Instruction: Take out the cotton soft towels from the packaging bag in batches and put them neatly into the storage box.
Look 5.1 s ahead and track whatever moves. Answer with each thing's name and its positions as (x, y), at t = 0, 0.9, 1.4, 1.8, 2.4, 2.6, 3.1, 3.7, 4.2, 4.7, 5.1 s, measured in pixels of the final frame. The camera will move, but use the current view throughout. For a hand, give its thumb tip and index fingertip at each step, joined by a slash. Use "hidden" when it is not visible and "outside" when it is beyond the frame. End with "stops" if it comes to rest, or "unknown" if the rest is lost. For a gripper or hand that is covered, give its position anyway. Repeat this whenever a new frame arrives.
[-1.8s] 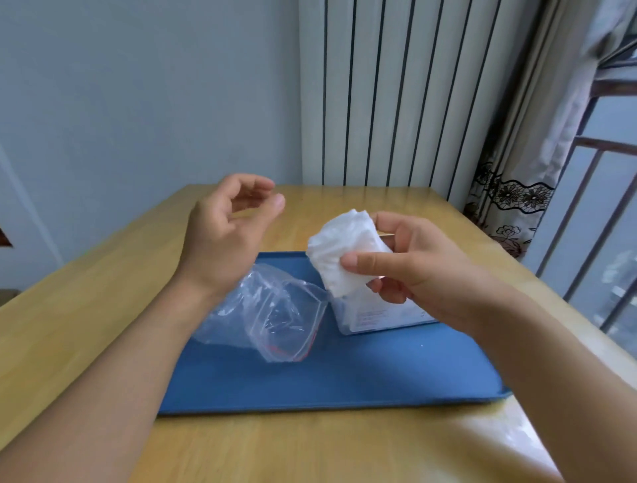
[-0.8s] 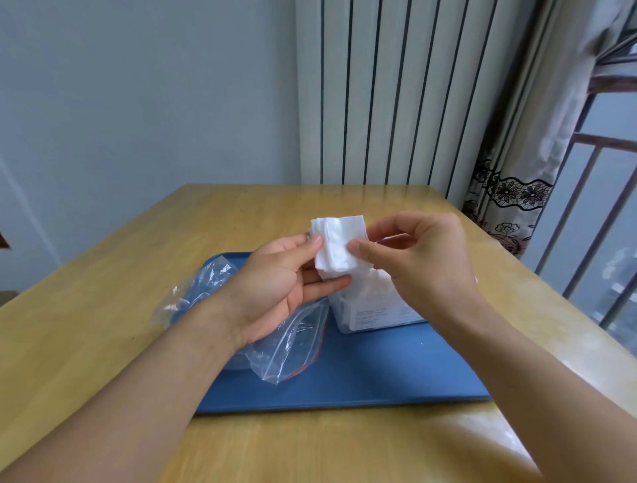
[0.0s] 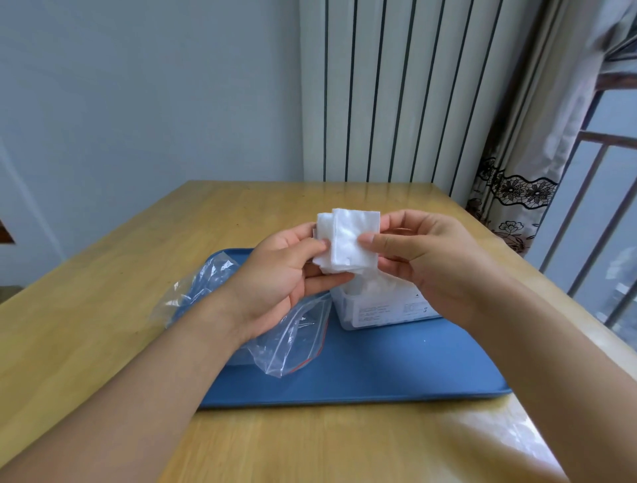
stack of white cotton towels: (347, 240) (347, 235) (348, 241) (348, 239) (347, 236) (349, 237) (352, 244) (346, 246) (340, 239) (338, 244) (330, 240)
left hand: (328, 244)/(351, 230) (337, 228)/(348, 222) (322, 226)/(347, 226) (325, 233)/(350, 225) (332, 236)/(349, 221) (333, 240)/(350, 223) (332, 240)/(356, 227) (323, 239)/(350, 231) stops
right hand: (361, 244)/(376, 235) (352, 242)/(371, 227) (348, 249)/(366, 229) (356, 246)/(375, 212) (350, 240)/(371, 226) (350, 243)/(368, 227) (354, 248)/(374, 241) (354, 245)/(356, 240) (352, 240)/(351, 227) (352, 237)/(345, 225) (347, 239)/(341, 224)

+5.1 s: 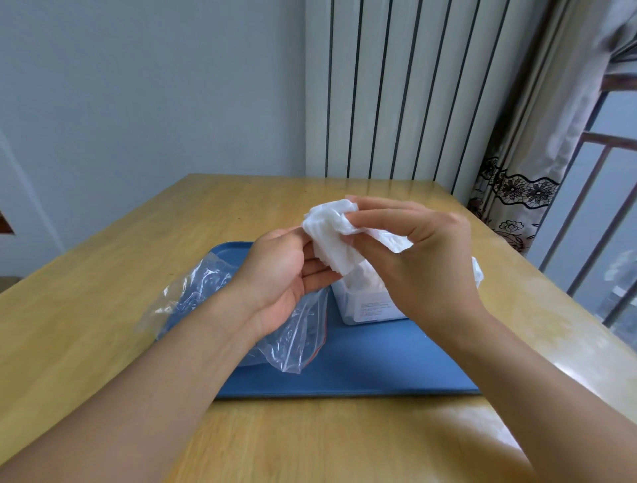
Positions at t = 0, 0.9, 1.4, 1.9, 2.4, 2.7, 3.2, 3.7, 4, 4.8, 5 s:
stack of white cotton towels: (333, 234) (348, 223) (345, 234) (352, 234) (368, 238) (361, 232) (356, 253) (361, 262) hidden hidden hidden
left hand: (323, 231)/(348, 229) (334, 223)/(356, 208) (361, 225)/(376, 214) (371, 254)/(355, 221) (387, 269)/(344, 202) (381, 314)/(364, 297) (377, 319)/(367, 303) (372, 293)/(355, 299) (365, 296)/(346, 295) (364, 249)/(347, 201) (382, 252)/(349, 212)
right hand: (351, 234)/(345, 218) (362, 225)/(367, 210) (359, 202)/(370, 172) (330, 237)/(338, 197) (357, 226)/(365, 251) (358, 203)/(358, 254) (340, 236)/(392, 255) (359, 274)/(393, 263) (349, 273)/(383, 285) (377, 212)/(380, 199) (393, 231)/(403, 226)

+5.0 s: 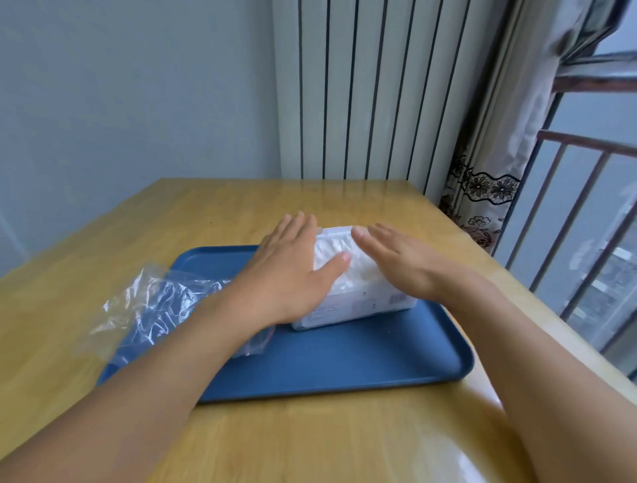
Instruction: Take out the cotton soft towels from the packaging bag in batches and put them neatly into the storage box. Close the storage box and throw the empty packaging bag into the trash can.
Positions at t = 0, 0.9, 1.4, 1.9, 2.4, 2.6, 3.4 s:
clear plastic zip bag: (170, 310) (170, 310) (170, 310) (170, 310) (170, 310) (135, 340) outside
translucent storage box with hinged lid: (352, 281) (341, 281) (323, 276) (323, 297) (285, 298) (285, 298) hidden
left hand: (345, 252)/(314, 214) (337, 240)/(326, 210) (246, 214)/(279, 225) (333, 260)/(337, 251) (309, 241)/(295, 222) (170, 338)/(172, 271) outside
right hand: (354, 231)/(368, 225) (356, 196)/(347, 209) (384, 248)/(364, 235) (323, 246)/(315, 254) (309, 248)/(314, 257) (212, 360)/(215, 297) outside

